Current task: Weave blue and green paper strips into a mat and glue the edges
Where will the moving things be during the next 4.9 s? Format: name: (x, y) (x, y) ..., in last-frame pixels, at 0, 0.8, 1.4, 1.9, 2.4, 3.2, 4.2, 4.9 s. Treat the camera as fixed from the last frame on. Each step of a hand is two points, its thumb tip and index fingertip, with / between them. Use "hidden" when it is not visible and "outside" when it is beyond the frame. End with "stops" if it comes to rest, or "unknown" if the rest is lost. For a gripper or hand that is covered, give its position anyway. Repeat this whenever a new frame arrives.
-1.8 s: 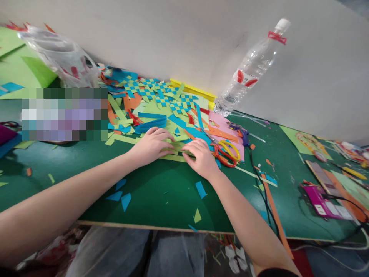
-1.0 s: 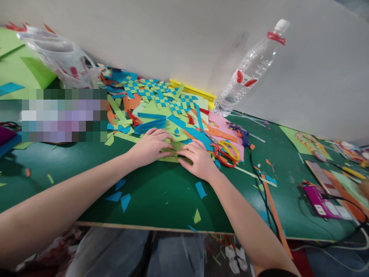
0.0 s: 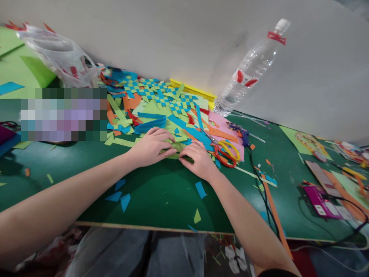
folded light green paper strip: (176, 152) (175, 142) (175, 146) (180, 151) (182, 148) (179, 145) stops
left hand: (175, 151)/(171, 152) (166, 133)/(166, 136) (172, 145)/(175, 146) (175, 153)/(178, 154) (175, 151)/(181, 148) (173, 146)/(171, 146) (172, 143)/(171, 144) (171, 140)/(169, 143)
right hand: (180, 157)/(180, 158) (189, 149)/(185, 151) (182, 155)/(175, 144) (183, 153)/(185, 137) (184, 150)/(185, 150) (186, 148)/(185, 148) (187, 147)/(188, 145) (188, 147)/(187, 144)

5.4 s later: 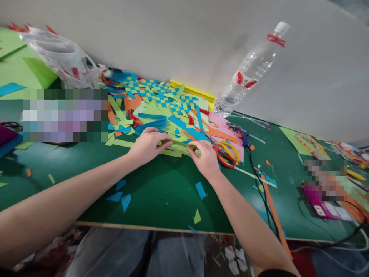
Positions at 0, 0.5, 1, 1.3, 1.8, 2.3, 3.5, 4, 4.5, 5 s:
folded light green paper strip: (180, 143) (180, 144) (180, 144) (180, 144) (180, 144) (181, 135) (180, 140) stops
folded light green paper strip: (168, 152) (168, 152) (168, 152) (168, 152) (168, 152) (168, 152) (176, 152) (175, 151) (182, 149) (178, 148)
left hand: (172, 142)/(171, 142) (173, 142)/(172, 142) (172, 142)/(171, 142) (172, 142)/(171, 144) (172, 142)/(171, 143) (170, 137)/(170, 124) (175, 151)/(171, 150) (175, 154)/(173, 151) (172, 144)/(171, 146) (171, 140)/(171, 141)
right hand: (188, 147)/(187, 146) (187, 147)/(188, 149) (187, 147)/(188, 149) (187, 147)/(189, 150) (188, 147)/(189, 150) (192, 144)/(192, 144) (184, 153)/(183, 148) (182, 155)/(181, 157) (203, 140)/(201, 144) (190, 152)/(188, 153)

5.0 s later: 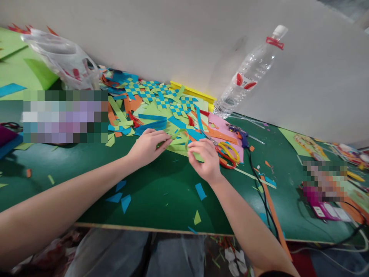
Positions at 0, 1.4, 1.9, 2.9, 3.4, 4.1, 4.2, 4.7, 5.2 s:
folded light green paper strip: (178, 148) (180, 148) (179, 149) (180, 148) (180, 149) (181, 145) (181, 145) (180, 143) (170, 157)
left hand: (171, 141)/(171, 142) (174, 148)/(176, 144) (175, 147)/(172, 146) (176, 147)/(175, 148) (175, 146)/(174, 148) (170, 142)/(169, 144) (170, 142)/(169, 144) (170, 137)/(170, 136) (170, 141)/(173, 141)
right hand: (190, 153)/(188, 154) (187, 149)/(189, 152) (187, 149)/(193, 155) (186, 151)/(186, 151) (187, 150)/(186, 151) (190, 147)/(190, 146) (190, 147)/(190, 147) (190, 147)/(190, 148) (183, 156)/(181, 157)

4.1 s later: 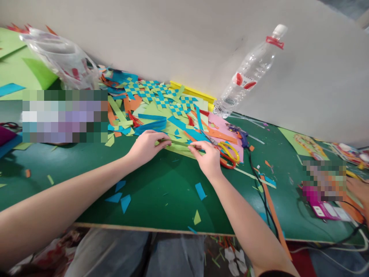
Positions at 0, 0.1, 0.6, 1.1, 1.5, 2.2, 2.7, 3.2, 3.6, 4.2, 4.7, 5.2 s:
folded light green paper strip: (180, 142) (180, 142) (180, 142) (180, 142) (180, 142) (180, 142) (180, 142) (185, 144) (189, 141) (197, 136) (196, 136) (192, 143)
folded light green paper strip: (180, 145) (181, 145) (180, 142) (170, 157) (168, 162) stops
folded blue paper strip: hidden hidden hidden hidden hidden hidden hidden hidden (155, 125) (157, 127) (158, 128) (158, 132)
left hand: (170, 142)/(169, 144) (170, 142)/(169, 143) (169, 137)/(170, 136) (170, 141)/(173, 141) (173, 148)/(178, 144) (172, 147)/(173, 144) (166, 138)/(169, 134) (155, 132)/(156, 129) (154, 131)/(155, 129) (156, 133)/(160, 134) (155, 132)/(160, 134) (154, 129)/(158, 131)
right hand: (190, 147)/(190, 146) (190, 147)/(190, 147) (190, 147)/(190, 148) (183, 156)/(181, 157) (185, 152)/(183, 155) (190, 151)/(188, 147) (190, 151)/(190, 150) (191, 148)/(192, 152) (198, 145)/(197, 150) (201, 148)/(200, 150) (199, 147)/(198, 150) (201, 145)/(200, 152)

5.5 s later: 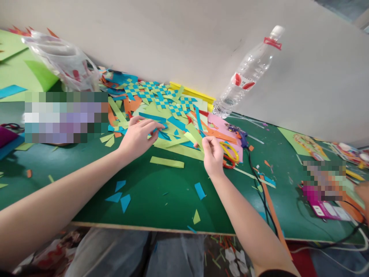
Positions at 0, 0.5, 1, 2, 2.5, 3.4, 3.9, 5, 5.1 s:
folded light green paper strip: (195, 135) (194, 135) (195, 132) (199, 134) (190, 134) (190, 139) (204, 123) (203, 152) (204, 153)
folded blue paper strip: (161, 133) (165, 138) (172, 139) (171, 141) (167, 132) (160, 126) (164, 120) (173, 132) (172, 130)
left hand: (157, 130)/(164, 129) (168, 139)/(171, 134) (169, 145)/(176, 136) (160, 143)/(160, 141) (160, 132)/(160, 130) (155, 123)/(155, 118) (154, 122)/(153, 117) (163, 129)/(160, 126) (162, 129)/(160, 126)
right hand: (205, 140)/(203, 145) (203, 141)/(201, 145) (197, 143)/(199, 140) (197, 146)/(195, 143) (188, 153)/(184, 151) (192, 150)/(190, 147) (208, 144)/(201, 133) (214, 141)/(208, 142) (216, 141)/(210, 142)

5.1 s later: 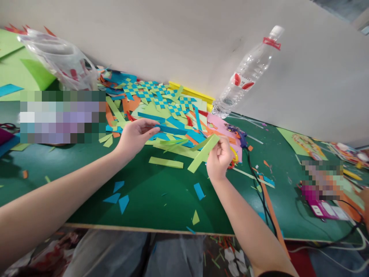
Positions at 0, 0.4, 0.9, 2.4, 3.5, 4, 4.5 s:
folded light green paper strip: (203, 153) (205, 152) (203, 149) (197, 152) (177, 160) (175, 159) (173, 159)
folded blue paper strip: (171, 130) (174, 133) (176, 143) (176, 146) (180, 142) (182, 144) (182, 146)
left hand: (161, 129)/(158, 126) (164, 132)/(161, 127) (166, 135)/(164, 131) (171, 140)/(167, 138) (180, 148)/(174, 149) (174, 140)/(170, 142) (178, 150)/(175, 137)
right hand: (215, 141)/(209, 142) (215, 139)/(209, 139) (213, 138)/(207, 139) (204, 139)/(199, 139) (189, 149)/(192, 152) (183, 150)/(183, 145) (184, 149)/(184, 153)

